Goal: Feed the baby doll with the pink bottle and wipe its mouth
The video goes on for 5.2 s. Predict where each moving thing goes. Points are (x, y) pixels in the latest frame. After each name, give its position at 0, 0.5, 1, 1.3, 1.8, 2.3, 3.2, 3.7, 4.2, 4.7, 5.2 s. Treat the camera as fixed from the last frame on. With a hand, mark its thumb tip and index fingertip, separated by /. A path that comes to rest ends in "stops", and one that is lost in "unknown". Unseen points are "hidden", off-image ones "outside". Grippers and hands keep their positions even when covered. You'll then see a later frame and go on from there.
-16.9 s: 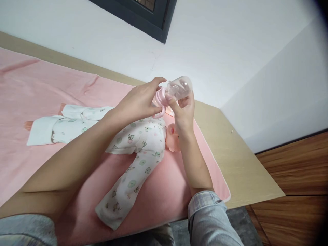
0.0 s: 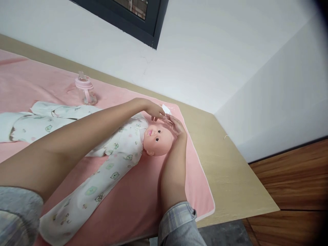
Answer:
folded white tissue: (166, 109) (166, 109) (166, 109) (164, 111) (170, 107) (151, 99) (142, 128) (144, 131) (144, 127) (146, 125) (147, 124)
right hand: (169, 117)/(166, 115) (165, 117)/(163, 115) (170, 109)/(171, 108) (166, 113)/(167, 110) (174, 108)/(173, 110) (156, 97)/(157, 102) (163, 109)/(161, 112) (155, 117)/(154, 119) (156, 117)/(157, 118) stops

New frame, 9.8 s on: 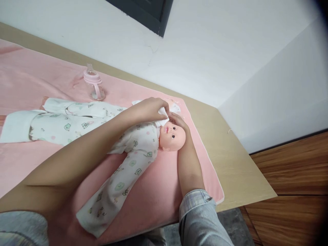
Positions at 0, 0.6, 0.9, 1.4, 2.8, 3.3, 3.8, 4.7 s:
pink baby bottle: (94, 83) (94, 83) (94, 83) (94, 83) (94, 83) (96, 80) (99, 77) (157, 97)
folded white tissue: (163, 117) (154, 104) (154, 105) (166, 103) (171, 107) stops
clear bottle cap: hidden hidden hidden (179, 116) (179, 116) (180, 118) (179, 118) (163, 85)
left hand: (164, 118)/(167, 117) (152, 103)/(157, 95) (152, 102)/(159, 96) (149, 94)/(152, 83) (91, 84)/(74, 61) unknown

